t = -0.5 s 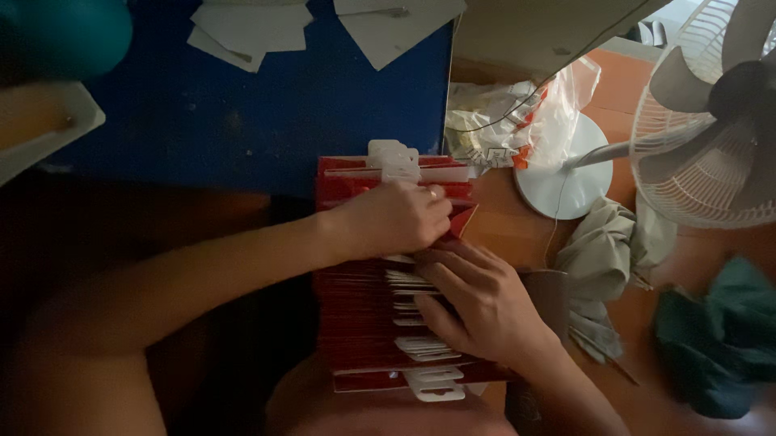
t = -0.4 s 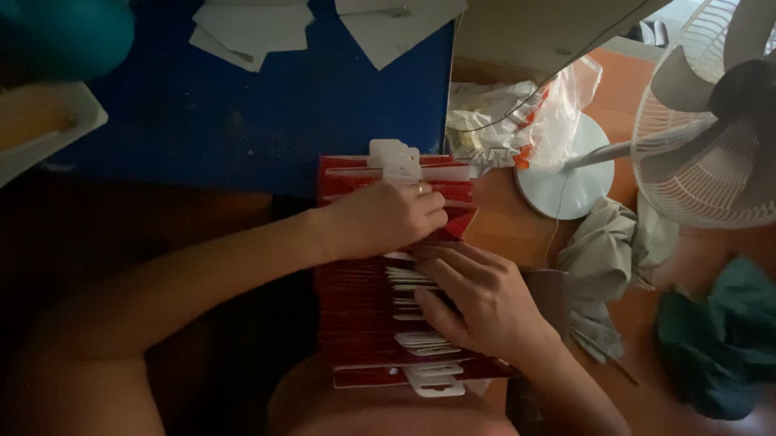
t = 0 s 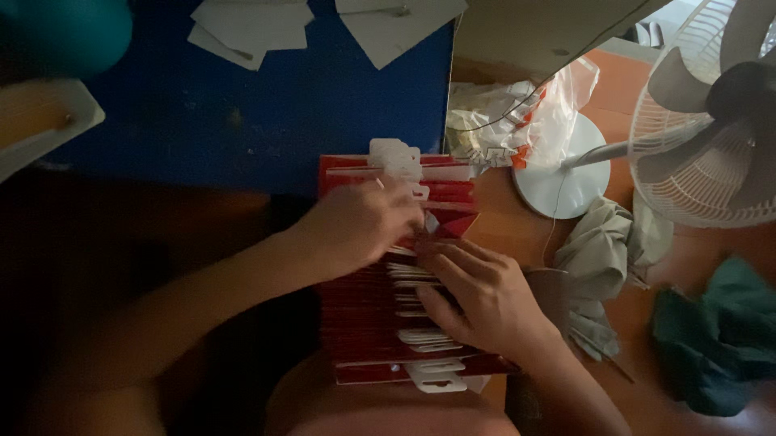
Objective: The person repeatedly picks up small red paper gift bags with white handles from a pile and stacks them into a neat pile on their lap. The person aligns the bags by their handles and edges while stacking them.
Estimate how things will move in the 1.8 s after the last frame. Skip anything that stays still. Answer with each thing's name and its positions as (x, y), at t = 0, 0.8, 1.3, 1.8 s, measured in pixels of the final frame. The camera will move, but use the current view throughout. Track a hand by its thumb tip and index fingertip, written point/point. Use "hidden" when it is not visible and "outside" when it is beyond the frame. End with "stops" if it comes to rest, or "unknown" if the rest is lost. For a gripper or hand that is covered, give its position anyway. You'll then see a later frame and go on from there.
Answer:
red paper gift bag with white tag: hidden (400, 253) (402, 237) (396, 234)
left hand: (407, 229)/(418, 209) (391, 277)/(403, 259) (379, 254)/(388, 240) (359, 249)/(358, 243)
right hand: (422, 286)/(427, 263) (429, 222)/(426, 183) (427, 279)/(417, 250) (426, 282)/(416, 260)

